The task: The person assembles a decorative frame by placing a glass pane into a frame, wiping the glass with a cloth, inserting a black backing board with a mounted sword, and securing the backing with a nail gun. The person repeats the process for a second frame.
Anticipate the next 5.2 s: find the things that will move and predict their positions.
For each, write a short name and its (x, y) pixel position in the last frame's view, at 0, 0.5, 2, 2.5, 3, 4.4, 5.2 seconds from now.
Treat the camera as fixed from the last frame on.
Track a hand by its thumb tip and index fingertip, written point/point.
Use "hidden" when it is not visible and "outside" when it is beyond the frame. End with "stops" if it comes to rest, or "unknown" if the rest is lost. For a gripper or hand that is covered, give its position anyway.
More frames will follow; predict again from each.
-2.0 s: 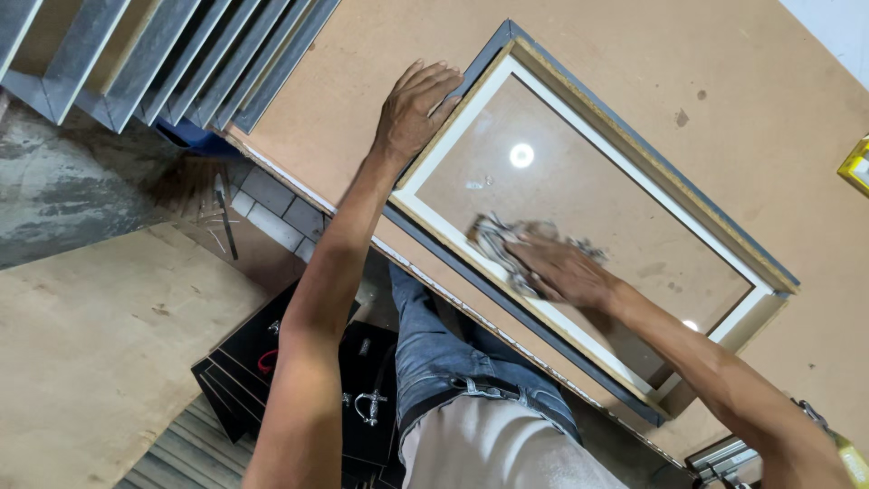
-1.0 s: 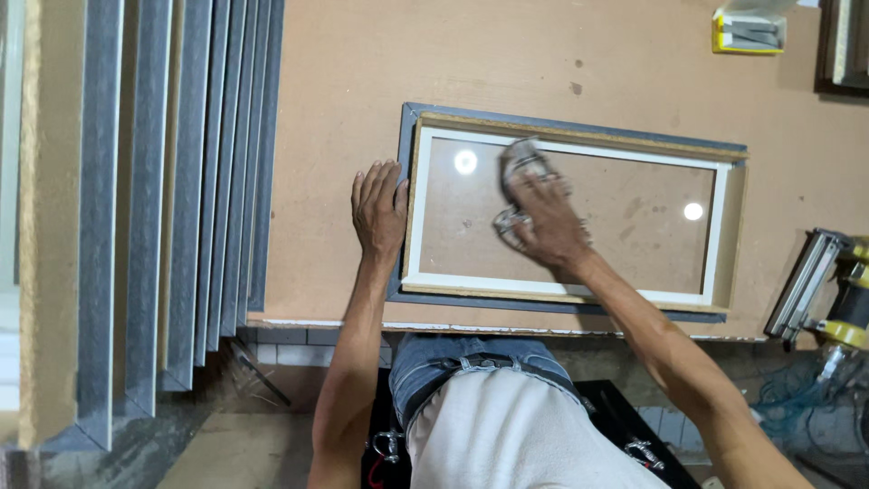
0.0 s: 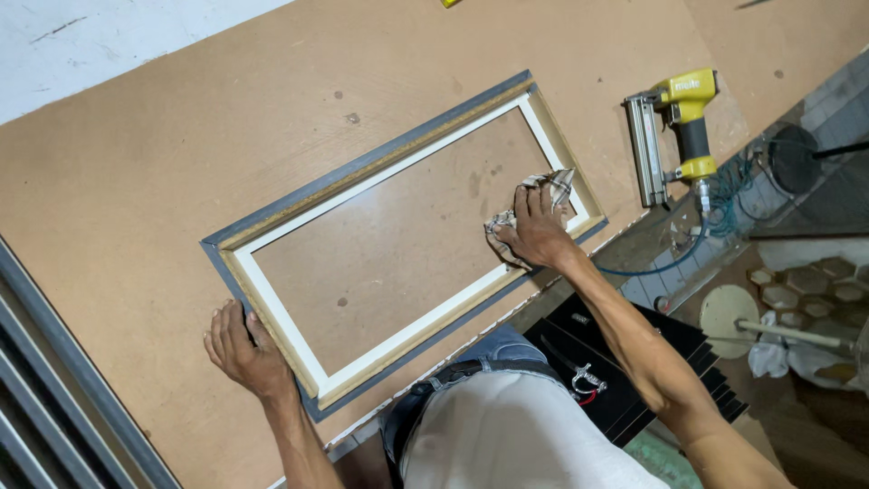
plaid cloth: (532, 215) (510, 155) (620, 46) (609, 68) stops
black backing board with mounted sword: hidden hidden hidden (643, 396) (643, 396) (658, 384) outside
left hand: (252, 314)/(238, 303) (273, 278)/(262, 264) unknown
right hand: (496, 230)/(522, 189) (505, 177)/(480, 126) (624, 36)/outside (585, 253)/(581, 235) (559, 391)/(555, 382) (632, 388)/(632, 393) outside

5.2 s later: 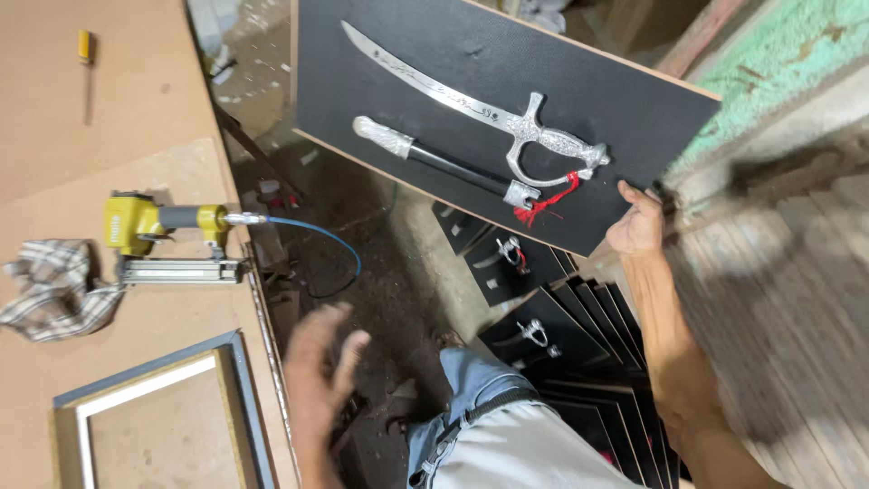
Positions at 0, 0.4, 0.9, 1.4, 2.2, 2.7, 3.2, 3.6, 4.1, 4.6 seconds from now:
black backing board with mounted sword: (489, 122) (293, 171) (231, 315) (218, 403) (212, 421) (217, 416) (243, 375) (256, 314) (230, 206) (103, 95)
left hand: (361, 340)/(342, 314) outside outside outside outside outside outside outside/(186, 483) (16, 321)/(32, 320) (237, 265)/(251, 263)
right hand: (625, 186)/(624, 173) (519, 146)/(523, 141) (427, 204)/(389, 152) (338, 236)/(313, 194) (323, 239)/(309, 219) (326, 242)/(302, 215) (361, 222)/(338, 206) (357, 174)/(338, 131) (420, 151)/(410, 143) (231, 88)/(233, 83)

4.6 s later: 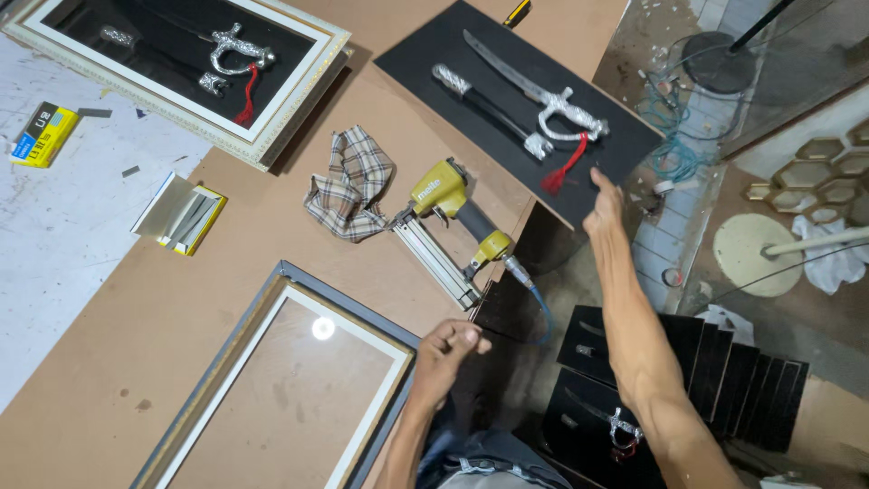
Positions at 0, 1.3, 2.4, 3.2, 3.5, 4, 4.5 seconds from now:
black backing board with mounted sword: (516, 109) hidden (503, 90) stops
black backing board with mounted sword: hidden (646, 359) (791, 472) (608, 344) (483, 370) (237, 488) (243, 487)
left hand: (475, 331)/(480, 330) (510, 481)/outside outside (677, 436)/(693, 401) (166, 478)/(68, 486) outside outside
right hand: (592, 162)/(592, 152) (669, 389)/(681, 386) outside (738, 444)/(759, 458) (661, 386)/(662, 374) (447, 329)/(430, 294) (385, 207)/(362, 222)

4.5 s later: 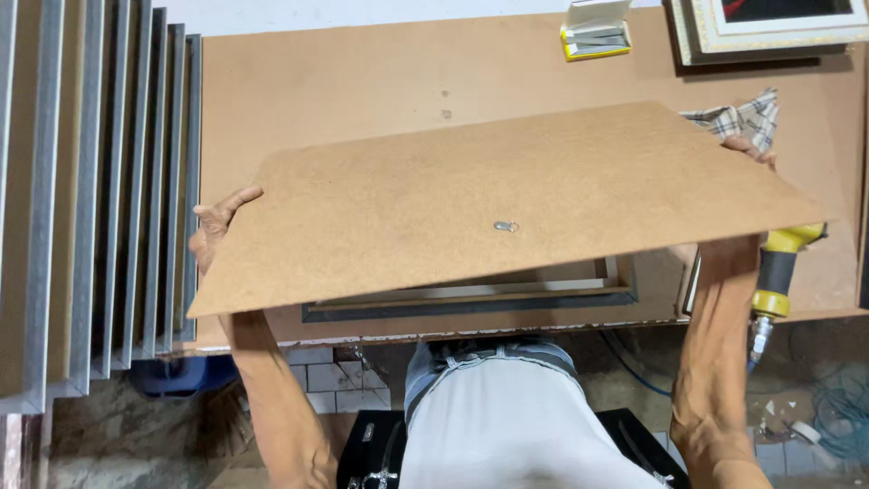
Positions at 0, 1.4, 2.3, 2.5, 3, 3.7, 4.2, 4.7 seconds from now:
black backing board with mounted sword: (489, 201) (465, 223) (455, 218) (456, 219) (448, 221) (457, 229) (442, 225) (439, 229)
left hand: (198, 203)/(250, 186) (318, 245)/(295, 222) (339, 330)/(296, 282) (339, 330)/(296, 282) (327, 282)/(278, 228) (342, 163)/(331, 148) (322, 255)/(291, 232) (333, 320)/(291, 285)
right hand: (769, 161)/(728, 152) (618, 247)/(632, 209) (617, 303)/(634, 259) (620, 302)/(636, 261) (609, 263)/(647, 218) (583, 175)/(597, 128) (606, 253)/(626, 236) (614, 304)/(629, 272)

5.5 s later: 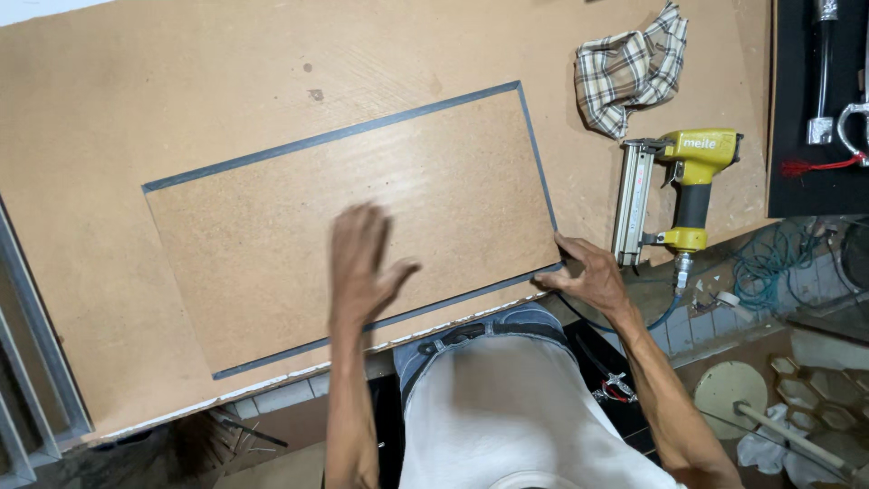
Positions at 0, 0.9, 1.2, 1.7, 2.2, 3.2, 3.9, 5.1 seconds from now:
yellow pneumatic nail gun: (683, 186) (691, 193) (638, 260) (629, 272) (627, 269) (609, 173) (616, 174) (574, 117)
left hand: (421, 267)/(381, 213) (526, 259)/(543, 187) (528, 255)/(548, 189) (529, 258)/(546, 191) (531, 257)/(548, 189) (533, 132)/(535, 130) (529, 132)/(541, 127) (260, 175)/(243, 166)
right hand: (541, 285)/(557, 235) (685, 222)/(683, 203) (669, 287)/(651, 242) (655, 305)/(637, 254) (655, 308)/(631, 251) (640, 199)/(625, 165) (652, 195)/(634, 153) (577, 141)/(578, 132)

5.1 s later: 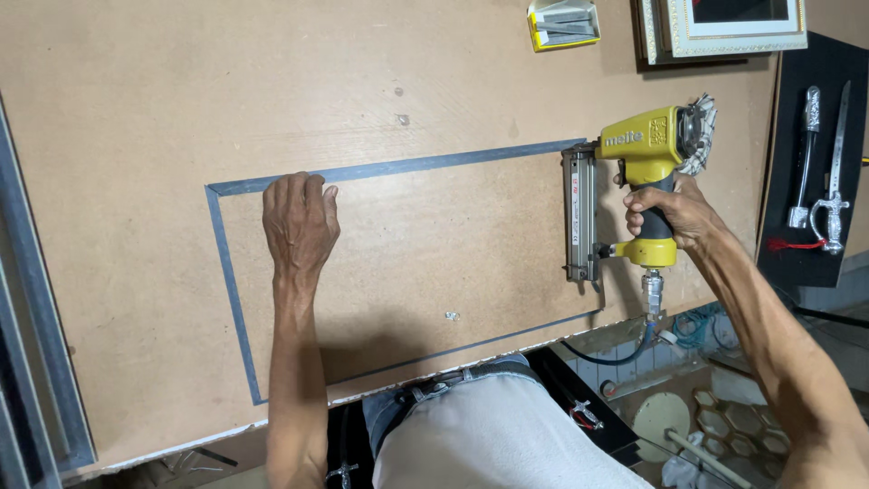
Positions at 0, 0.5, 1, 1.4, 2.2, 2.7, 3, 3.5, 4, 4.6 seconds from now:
yellow pneumatic nail gun: (638, 183) (639, 185) (589, 188) (545, 185) (464, 189) (391, 178) (395, 180) (368, 201) (323, 204) (356, 253)
left hand: (333, 192)/(321, 181) (335, 189)/(321, 188) (344, 188)/(327, 189) (349, 184)/(331, 188) (312, 210)/(275, 179) (327, 203)/(287, 173) (330, 202)/(292, 174) (305, 240)/(244, 211) (284, 267)/(256, 250) (300, 301)/(275, 290)
right hand: (634, 203)/(633, 195) (635, 208)/(630, 190) (590, 218)/(578, 198) (547, 213)/(543, 205) (468, 219)/(455, 197) (400, 209)/(387, 186) (405, 213)/(392, 191) (386, 239)/(364, 213) (351, 237)/(325, 216) (387, 290)/(374, 275)

